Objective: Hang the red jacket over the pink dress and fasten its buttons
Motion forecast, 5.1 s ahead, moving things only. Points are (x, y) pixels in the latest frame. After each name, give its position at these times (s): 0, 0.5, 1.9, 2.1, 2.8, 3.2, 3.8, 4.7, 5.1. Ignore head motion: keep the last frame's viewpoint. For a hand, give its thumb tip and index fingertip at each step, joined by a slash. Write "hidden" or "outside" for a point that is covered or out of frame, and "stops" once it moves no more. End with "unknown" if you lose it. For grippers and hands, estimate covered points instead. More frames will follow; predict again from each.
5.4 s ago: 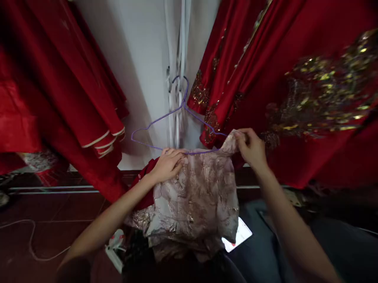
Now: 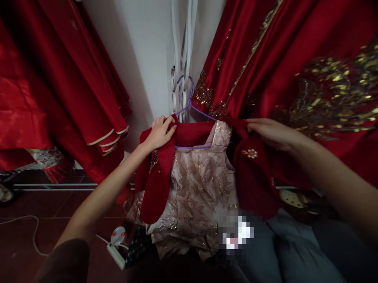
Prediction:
pink brocade dress: (198, 199) (197, 200) (195, 208) stops
red jacket with flower buttons: (171, 153) (169, 160) (186, 161) stops
purple wire hanger: (190, 116) (190, 116) (190, 106) stops
left hand: (176, 127)/(175, 125) (176, 133)/(175, 130) (183, 153)/(185, 152) (183, 152)/(186, 152) (186, 153)/(185, 155) (187, 152)/(186, 154) (186, 151)/(186, 151) (187, 151)/(188, 153) (189, 151)/(189, 150)

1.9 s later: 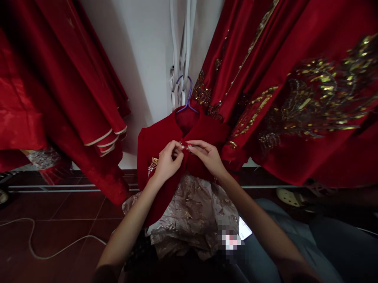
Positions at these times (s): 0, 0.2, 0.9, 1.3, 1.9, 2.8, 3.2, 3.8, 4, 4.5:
red jacket with flower buttons: (184, 161) (184, 161) (184, 161) (185, 162) (185, 161) (184, 161) (185, 162) (186, 154) (187, 155) (187, 169)
left hand: (181, 153)/(183, 152) (181, 152)/(184, 152) (184, 153)/(183, 155) (185, 152)/(185, 154) (185, 151)/(184, 151) (185, 151)/(186, 153) (187, 151)/(188, 150) (183, 164)/(185, 154) (184, 163)/(186, 155) (177, 169)/(178, 166)
right hand: (191, 150)/(188, 143) (189, 148)/(186, 142) (188, 151)/(186, 141) (188, 151)/(186, 140) (187, 150)/(186, 141) (190, 151)/(188, 143) (189, 150)/(190, 140) (236, 174)/(229, 167) (248, 166)/(241, 168) (216, 222)/(199, 202)

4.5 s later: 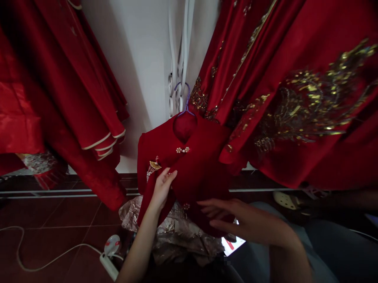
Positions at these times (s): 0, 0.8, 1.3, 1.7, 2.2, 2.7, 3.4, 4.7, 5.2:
left hand: (176, 172)/(176, 169) (166, 170)/(168, 167) (173, 174)/(173, 173) (163, 165)/(154, 162) (164, 165)/(162, 160) (164, 165)/(163, 161) (161, 166)/(161, 160) (165, 190)/(164, 188) (166, 190)/(164, 183)
right hand: (214, 226)/(197, 206) (175, 178)/(171, 167) (175, 177)/(176, 171) (178, 171)/(181, 166) (169, 163)/(168, 153) (169, 163)/(167, 155) (168, 165)/(169, 155) (180, 190)/(185, 186) (170, 185)/(172, 182)

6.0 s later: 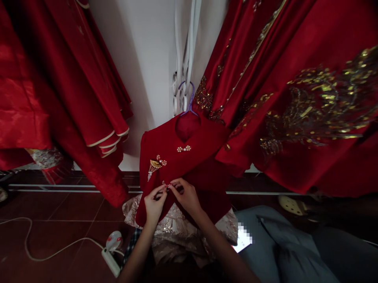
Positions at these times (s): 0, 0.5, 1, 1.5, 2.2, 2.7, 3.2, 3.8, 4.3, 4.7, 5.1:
left hand: (167, 191)/(165, 185) (168, 191)/(167, 188) (164, 193)/(163, 190) (170, 191)/(169, 189) (171, 190)/(171, 193) (164, 162)/(166, 161) (164, 164)/(164, 162) (188, 152)/(188, 148) (190, 153)/(189, 151) (190, 153)/(190, 152) (164, 142)/(164, 130)
right hand: (172, 188)/(171, 185) (173, 187)/(170, 185) (186, 180)/(183, 178) (176, 187)/(174, 185) (175, 192)/(175, 187) (180, 194)/(181, 188) (176, 198)/(176, 192) (194, 201)/(191, 198) (198, 210)/(195, 207) (185, 157)/(183, 156) (185, 133)/(206, 129)

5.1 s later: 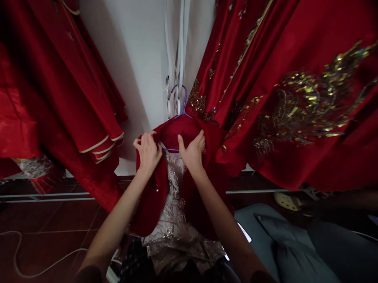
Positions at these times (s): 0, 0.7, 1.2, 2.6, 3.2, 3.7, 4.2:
pink brocade dress: (177, 220) (177, 220) (188, 202) (189, 204) (195, 206) stops
red jacket with flower buttons: (182, 169) (180, 144) (139, 194) stops
purple wire hanger: (184, 114) (184, 114) (184, 114) (180, 124) (186, 124) stops
left hand: (159, 145)/(158, 133) (136, 140)/(137, 140) (149, 139)/(149, 138) (180, 168)/(178, 167) (192, 170)/(190, 168) (142, 150)/(143, 151) (138, 151)/(139, 152)
right hand: (180, 136)/(200, 130) (219, 137)/(217, 142) (216, 131)/(214, 131) (239, 142)/(237, 141) (225, 131)/(222, 131) (222, 125)/(220, 129) (223, 123)/(222, 127)

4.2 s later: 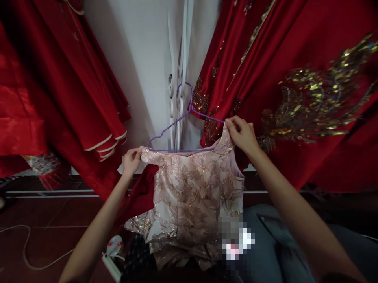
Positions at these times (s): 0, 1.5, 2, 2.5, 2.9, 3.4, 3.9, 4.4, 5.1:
pink brocade dress: (197, 203) (195, 201) (194, 202) (197, 205) (198, 203) (197, 204) (199, 203) (199, 204) (190, 209)
red jacket with flower buttons: (142, 193) (142, 193) (139, 188) (152, 166) (158, 174) (157, 173) (162, 169) (171, 168) (183, 166)
purple wire hanger: (190, 122) (189, 122) (188, 123) (188, 122) (186, 121) (183, 121) (186, 120) (187, 119) (186, 113)
left hand: (141, 150)/(142, 151) (149, 142)/(151, 143) (143, 166)/(141, 168) (174, 117)/(170, 125) (168, 133)/(162, 138) (167, 135)/(162, 139) (170, 139)/(164, 144) (174, 143)/(168, 144) (168, 150)/(166, 146)
right hand: (226, 122)/(225, 126) (222, 127)/(221, 132) (222, 127)/(222, 132) (223, 130)/(226, 137) (205, 130)/(213, 137) (184, 145)/(191, 142) (227, 119)/(232, 115) (240, 127)/(239, 130) (194, 160)/(192, 153)

